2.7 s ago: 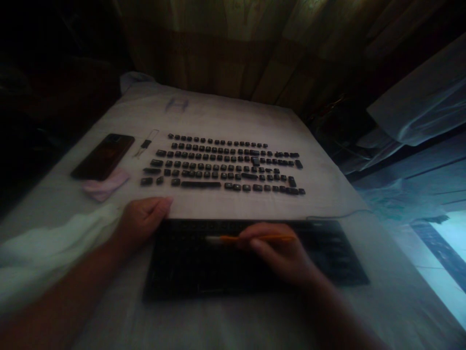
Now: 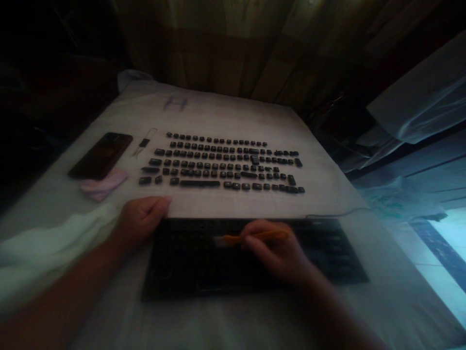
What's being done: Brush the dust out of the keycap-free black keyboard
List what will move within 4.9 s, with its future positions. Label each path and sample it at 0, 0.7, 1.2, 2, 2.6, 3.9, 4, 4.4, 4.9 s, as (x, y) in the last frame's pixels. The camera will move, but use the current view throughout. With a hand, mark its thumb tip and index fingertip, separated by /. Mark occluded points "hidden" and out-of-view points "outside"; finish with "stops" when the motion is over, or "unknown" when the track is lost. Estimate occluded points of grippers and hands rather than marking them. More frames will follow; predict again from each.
small orange-handled brush: (250, 238) (246, 244) (244, 247) (243, 243) (241, 244) (244, 241) (244, 241) (242, 243) (239, 245)
right hand: (246, 238)/(242, 243) (240, 245)/(236, 249) (240, 248)/(237, 249) (241, 243)/(234, 246) (237, 245)/(231, 248) (242, 243)/(234, 243) (242, 243)/(234, 243) (239, 245)/(231, 246) (236, 247)/(228, 249)

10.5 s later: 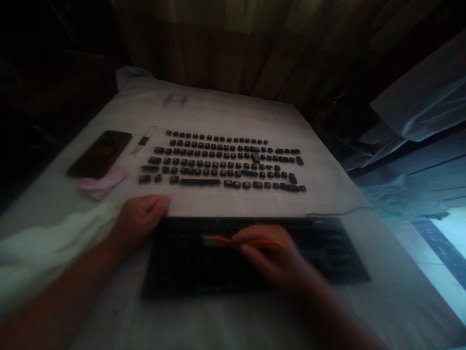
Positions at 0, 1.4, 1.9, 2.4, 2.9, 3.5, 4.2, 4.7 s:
small orange-handled brush: (242, 242) (238, 244) (240, 236) (253, 230) (256, 234) (275, 239) (267, 265) (241, 249)
left hand: (167, 200)/(159, 219) (167, 200)/(158, 219) (168, 198)/(160, 218) (166, 198)/(160, 216) (166, 196)/(161, 214) (163, 186)/(163, 206) (168, 192)/(167, 211) (176, 182)/(173, 198)
right hand: (243, 245)/(232, 247) (239, 246)/(228, 246) (247, 239)/(233, 236) (267, 240)/(259, 228) (272, 253)/(267, 235) (273, 269)/(262, 249) (294, 263)/(280, 250) (232, 246)/(231, 254)

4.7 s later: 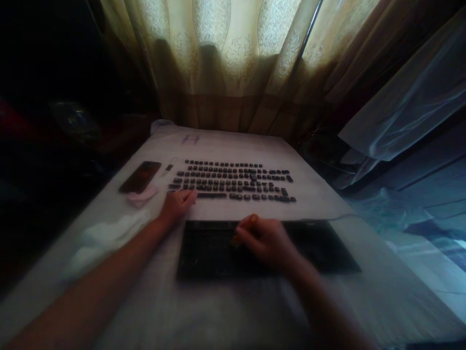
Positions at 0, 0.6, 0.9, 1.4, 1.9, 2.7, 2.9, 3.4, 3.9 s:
small orange-handled brush: (244, 232) (241, 223) (240, 229) (238, 229) (237, 229) (242, 226) (242, 227) (236, 232) (239, 227)
left hand: (197, 192)/(193, 206) (203, 202)/(206, 204) stops
right hand: (238, 230)/(238, 238) (229, 222)/(223, 226) (226, 227)/(220, 231) (224, 230)/(218, 233) (224, 227)/(219, 234) (228, 223)/(224, 229) (227, 224)/(224, 230) (221, 233)/(218, 237) (226, 225)/(219, 230)

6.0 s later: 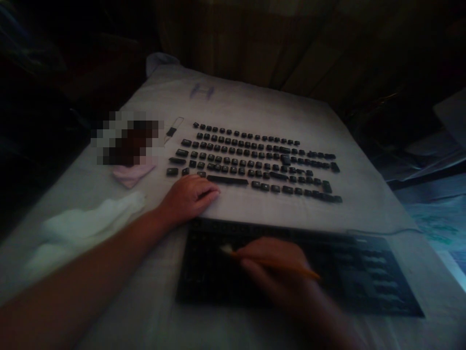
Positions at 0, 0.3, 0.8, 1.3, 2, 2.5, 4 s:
small orange-handled brush: (267, 262) (278, 268) (270, 258) (264, 266) (277, 268) (262, 272) (258, 271)
right hand: (241, 259)/(235, 260) (253, 256)/(243, 264) (254, 246)/(247, 254) (245, 262)/(240, 261) (255, 261)/(248, 259) (243, 270)/(239, 270) (242, 272)/(238, 269)

